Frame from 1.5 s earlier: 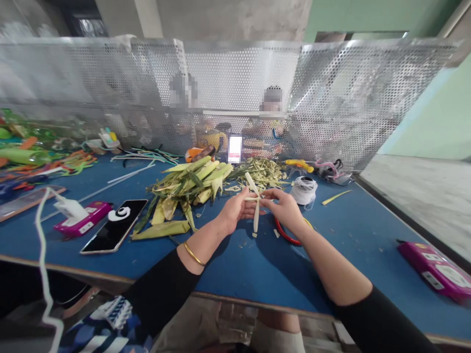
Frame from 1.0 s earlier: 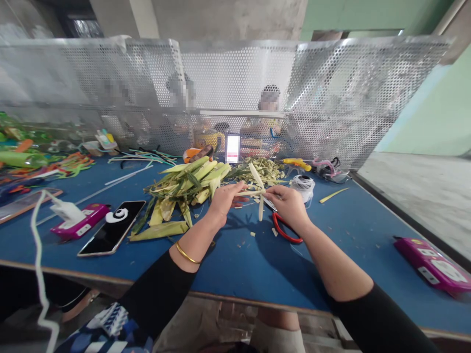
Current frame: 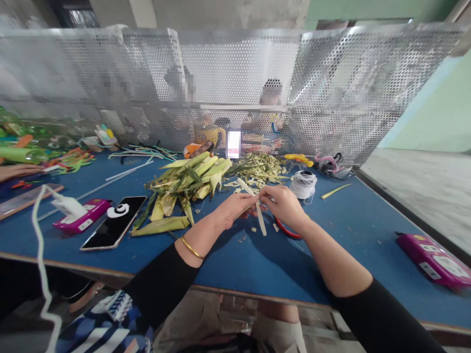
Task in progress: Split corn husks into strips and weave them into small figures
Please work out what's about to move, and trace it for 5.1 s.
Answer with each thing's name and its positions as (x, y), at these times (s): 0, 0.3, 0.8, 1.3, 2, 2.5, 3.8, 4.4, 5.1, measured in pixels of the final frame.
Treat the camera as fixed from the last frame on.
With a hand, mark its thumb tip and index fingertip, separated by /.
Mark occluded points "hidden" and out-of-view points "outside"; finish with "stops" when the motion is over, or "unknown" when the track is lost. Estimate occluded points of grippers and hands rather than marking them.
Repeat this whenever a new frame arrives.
woven pale corn husk strips: (257, 201) (256, 201) (254, 202) (260, 218) (251, 198) (247, 196) (256, 196) (258, 195) (252, 198)
left hand: (261, 197)/(263, 204) (259, 204)/(263, 207) (261, 199)/(258, 203) (270, 215)/(267, 225) (254, 194)/(256, 193) unknown
right hand: (263, 197)/(259, 201) (262, 196)/(260, 201) (262, 197)/(260, 201) (254, 199)/(263, 207) (259, 197)/(255, 201) (248, 205)/(247, 211) (260, 191)/(262, 200) (264, 188)/(262, 192) (256, 201)/(258, 207)

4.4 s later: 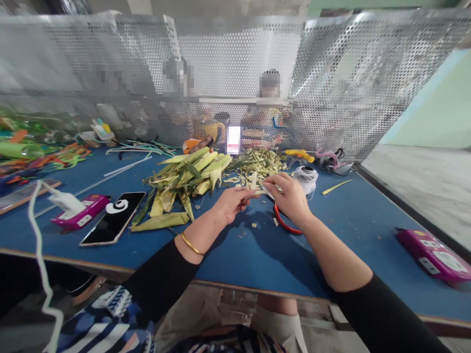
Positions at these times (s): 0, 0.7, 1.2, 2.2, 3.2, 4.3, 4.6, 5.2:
woven pale corn husk strips: (258, 191) (253, 194) (257, 191) (256, 195) (258, 195) (268, 205) (269, 209) (256, 193)
left hand: (260, 192)/(254, 195) (256, 192)/(251, 191) (256, 189)/(255, 190) (256, 196)/(255, 195) (255, 198)/(257, 196) (274, 213)/(268, 216) (280, 219)/(267, 222) (260, 190)/(255, 198)
right hand: (265, 184)/(262, 188) (257, 197)/(258, 203) (263, 184)/(261, 187) (258, 194)/(263, 202) (262, 196)/(265, 189) (270, 184)/(270, 189) (266, 186)/(267, 192) (256, 196)/(263, 208)

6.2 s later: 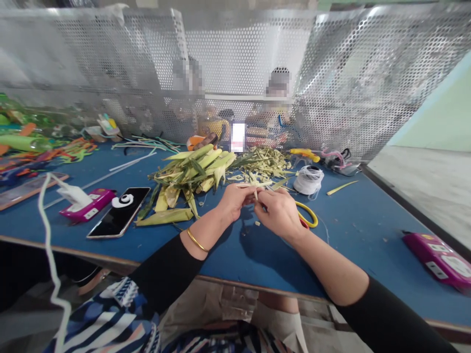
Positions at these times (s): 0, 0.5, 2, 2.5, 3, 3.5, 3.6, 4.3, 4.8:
woven pale corn husk strips: (255, 191) (261, 191) (270, 203) (267, 200) (257, 183) (255, 187) stops
left hand: (263, 188)/(260, 190) (263, 192)/(261, 194) (276, 202)/(275, 211) (271, 197)/(268, 205) (266, 185)/(265, 186) (261, 186)/(261, 186) (262, 188)/(261, 188) (261, 188)/(257, 194) (256, 181)/(258, 190)
right hand: (259, 201)/(260, 210) (276, 174)/(279, 189) (269, 182)/(271, 191) (269, 183)/(275, 195) (256, 192)/(265, 206) (263, 187)/(267, 198) (266, 185)/(266, 187) (267, 192)/(274, 203) (263, 193)/(270, 201)

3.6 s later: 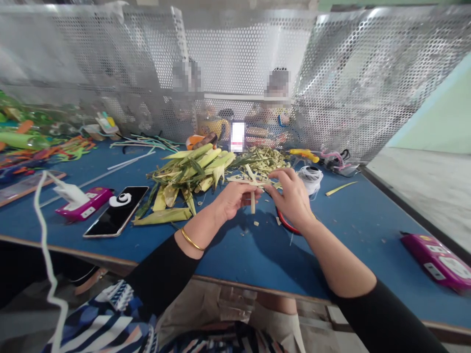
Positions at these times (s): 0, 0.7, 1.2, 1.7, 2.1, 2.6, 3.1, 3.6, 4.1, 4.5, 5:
woven pale corn husk strips: (253, 185) (258, 190) (254, 188) (264, 199) (264, 200) (259, 192) (262, 193) (254, 184) (257, 189) (255, 190) (260, 190)
left hand: (261, 188)/(259, 188) (260, 188)/(255, 194) (255, 181)/(257, 190) (269, 201)/(266, 205) (273, 200)/(268, 205) (263, 192)/(261, 197) (265, 192)/(264, 199) (254, 181)/(257, 185) (259, 188)/(261, 188) (257, 187)/(262, 188) (245, 170)/(267, 188)
right hand: (265, 185)/(265, 187) (266, 192)/(273, 203) (262, 193)/(269, 201) (266, 185)/(273, 196) (269, 183)/(275, 194) (265, 189)/(268, 198) (271, 174)/(265, 190) (260, 188)/(256, 189) (265, 191)/(258, 194) (266, 196)/(255, 190) (267, 185)/(267, 188)

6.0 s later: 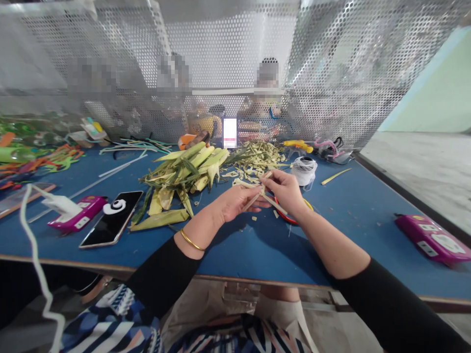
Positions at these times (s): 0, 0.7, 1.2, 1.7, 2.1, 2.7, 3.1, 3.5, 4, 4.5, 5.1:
woven pale corn husk strips: (261, 192) (259, 201) (252, 188) (246, 189) (257, 185) (256, 189) (248, 182) (255, 183) (260, 185) (255, 184) (256, 186)
left hand: (265, 186)/(268, 193) (266, 199)/(265, 209) (253, 188)/(256, 187) (257, 188)/(249, 189) (258, 186)/(260, 187) (258, 186)/(256, 189) (249, 182)/(247, 183) (263, 186)/(259, 190) (267, 188)/(262, 193) (254, 186)/(250, 182) (260, 193)/(253, 188)
right hand: (261, 178)/(264, 185) (259, 186)/(259, 191) (259, 184)/(256, 189) (249, 195)/(247, 200) (259, 185)/(263, 191) (256, 187)/(262, 193) (257, 189)/(249, 183) (260, 181)/(258, 188) (264, 184)/(269, 189) (260, 183)/(262, 185) (258, 180)/(259, 180)

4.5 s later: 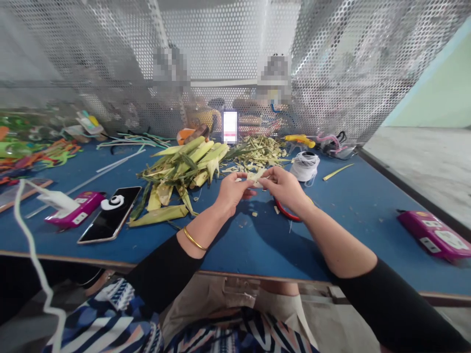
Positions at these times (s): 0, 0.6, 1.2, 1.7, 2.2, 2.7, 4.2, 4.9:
woven pale corn husk strips: (255, 179) (257, 181) (256, 184) (257, 184) (257, 187) (260, 195) (259, 187) (252, 177)
left hand: (255, 182)/(250, 178) (261, 188)/(253, 183) (258, 189)/(254, 186) (258, 190)/(254, 186) (257, 193)/(256, 185) (260, 200)/(264, 201) (261, 190)/(261, 196) (254, 182)/(254, 179)
right hand: (261, 179)/(263, 181) (259, 175)/(260, 176) (258, 185)/(259, 188) (260, 185)/(260, 188) (265, 188)/(260, 181) (260, 187)/(263, 192) (259, 181)/(264, 187) (255, 185)/(259, 188)

